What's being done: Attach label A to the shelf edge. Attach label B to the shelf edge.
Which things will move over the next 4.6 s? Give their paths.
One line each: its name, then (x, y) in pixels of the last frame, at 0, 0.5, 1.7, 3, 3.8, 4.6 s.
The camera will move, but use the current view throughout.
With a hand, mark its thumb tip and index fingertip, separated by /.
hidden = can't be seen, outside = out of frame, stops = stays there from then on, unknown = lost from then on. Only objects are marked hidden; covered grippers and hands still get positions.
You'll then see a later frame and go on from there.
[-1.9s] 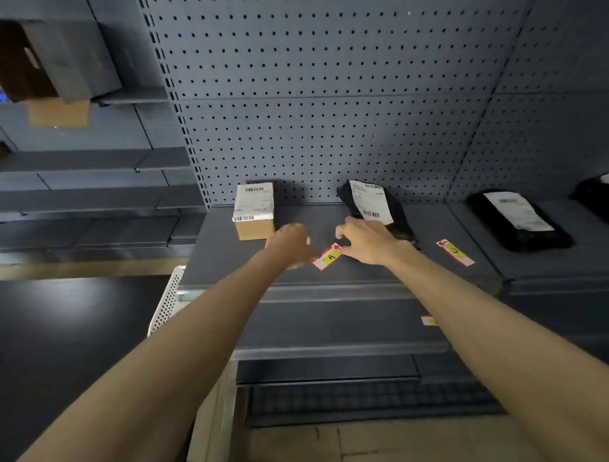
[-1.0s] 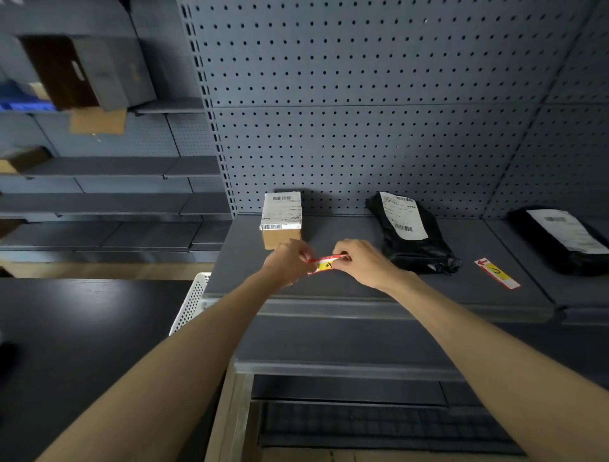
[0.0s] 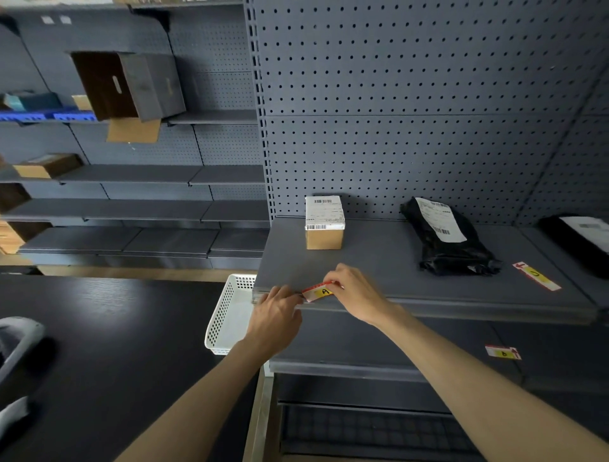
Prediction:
red and yellow label B: (502, 352) (502, 352) (502, 352) (512, 356) (547, 297) (481, 304)
left hand: (297, 307)/(306, 295) (298, 305)/(304, 295) (593, 345)/(579, 338) (504, 354)/(502, 348) (488, 311)/(483, 299) (463, 318)/(467, 302)
right hand: (327, 282)/(325, 286) (339, 296)/(339, 298) outside (524, 357)/(518, 353) (568, 290)/(558, 293) (496, 291)/(493, 302)

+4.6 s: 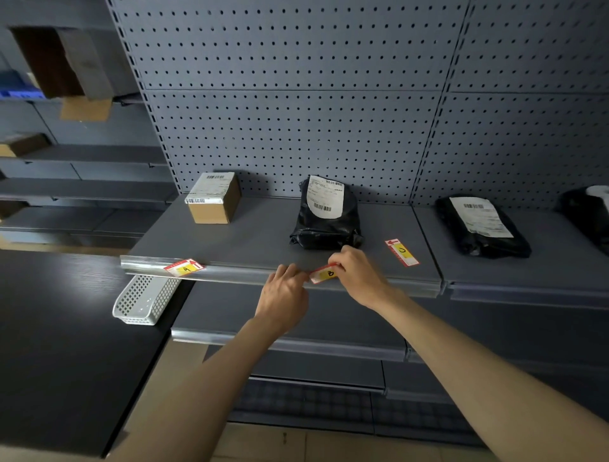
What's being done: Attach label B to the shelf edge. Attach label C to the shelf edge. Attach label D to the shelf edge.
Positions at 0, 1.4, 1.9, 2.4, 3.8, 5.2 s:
red and yellow label C: (402, 251) (402, 249) (410, 250) (478, 251) (528, 279) (511, 285)
left hand: (299, 286)/(311, 272) (422, 251)/(381, 239) (408, 252)/(407, 242) (473, 252)/(472, 249) (502, 301)/(499, 287) outside
right hand: (335, 261)/(334, 272) (425, 241)/(427, 239) (424, 242)/(418, 234) (503, 249)/(496, 251) (558, 274)/(550, 279) outside

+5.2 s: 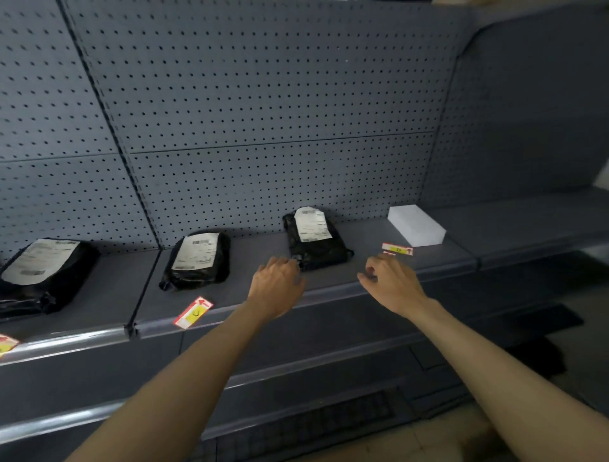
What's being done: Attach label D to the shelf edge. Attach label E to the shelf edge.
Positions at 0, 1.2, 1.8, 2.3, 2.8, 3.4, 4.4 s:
red and yellow label D: (398, 249) (399, 247) (400, 248) (393, 236) (343, 242) (335, 277) (333, 287)
left hand: (299, 276)/(293, 275) (393, 245)/(393, 241) (398, 244)/(404, 237) (387, 235)/(389, 232) (338, 242)/(335, 240) (316, 297)/(314, 287) (319, 289)/(314, 283)
right hand: (360, 272)/(372, 277) (402, 245)/(408, 245) (400, 242)/(404, 241) (402, 230)/(403, 231) (354, 233)/(352, 237) (347, 267)/(347, 272) (341, 270)/(340, 262)

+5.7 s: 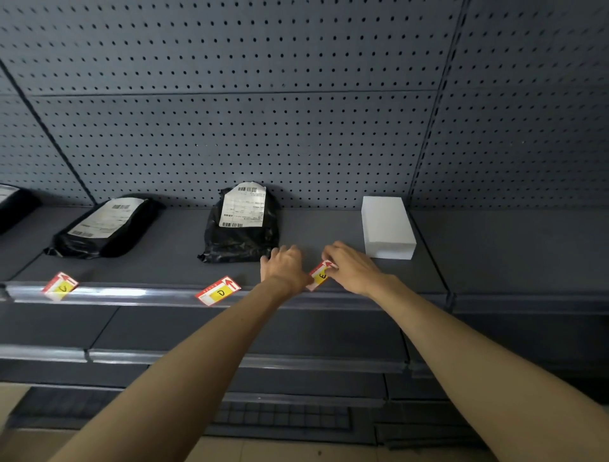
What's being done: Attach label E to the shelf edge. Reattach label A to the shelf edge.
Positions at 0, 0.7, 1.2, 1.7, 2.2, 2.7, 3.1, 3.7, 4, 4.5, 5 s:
red and yellow label E: (321, 274) (339, 271) (429, 279) (430, 288) (428, 292) (422, 300) (422, 305) (385, 323) hidden hidden hidden
left hand: (311, 278)/(298, 256) (320, 268)/(321, 264) (383, 281)/(380, 289) (387, 302)/(384, 295) (385, 312)/(383, 296) (384, 309)/(381, 299) (378, 300)/(375, 291) (105, 274)/(98, 282) outside outside outside
right hand: (326, 268)/(325, 260) (343, 269)/(344, 259) (442, 276)/(434, 272) (437, 278)/(429, 277) (433, 280)/(426, 283) (422, 283)/(418, 289) (420, 278)/(420, 263) (167, 268)/(196, 270) outside outside outside

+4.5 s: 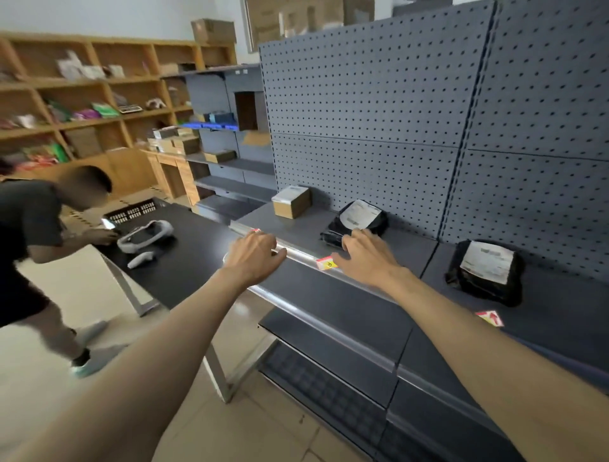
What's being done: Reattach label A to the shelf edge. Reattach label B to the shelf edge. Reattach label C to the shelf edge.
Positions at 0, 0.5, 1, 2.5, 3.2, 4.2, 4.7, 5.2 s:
red and yellow label C: (490, 318) (490, 318) (490, 318) (490, 318) (490, 318) (490, 318) (472, 319) (473, 327)
left hand: (285, 245)/(273, 248) (222, 214)/(218, 217) (240, 223)/(244, 222) (282, 230)/(285, 230) (317, 255)/(318, 256) (358, 257)/(356, 258) (453, 306)/(449, 305) (455, 311)/(457, 309)
right hand: (333, 252)/(349, 251) (252, 221)/(265, 222) (251, 224)/(257, 221) (309, 241)/(316, 241) (335, 257)/(333, 256) (395, 270)/(408, 272) (486, 311)/(488, 305) (498, 325)/(497, 325)

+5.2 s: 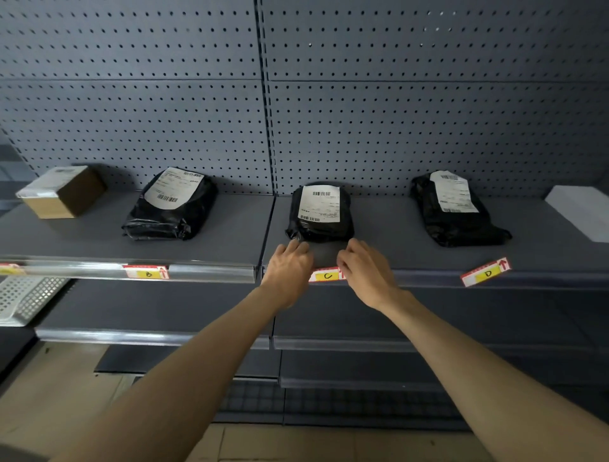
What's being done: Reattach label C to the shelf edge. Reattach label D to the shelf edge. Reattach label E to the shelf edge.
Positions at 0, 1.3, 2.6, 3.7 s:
red and yellow label D: (485, 271) (481, 272) (447, 280) (447, 280)
left hand: (305, 266)/(307, 263) (485, 271)/(471, 268) outside/(604, 233) outside
right hand: (345, 265)/(344, 266) (521, 258)/(516, 252) outside outside

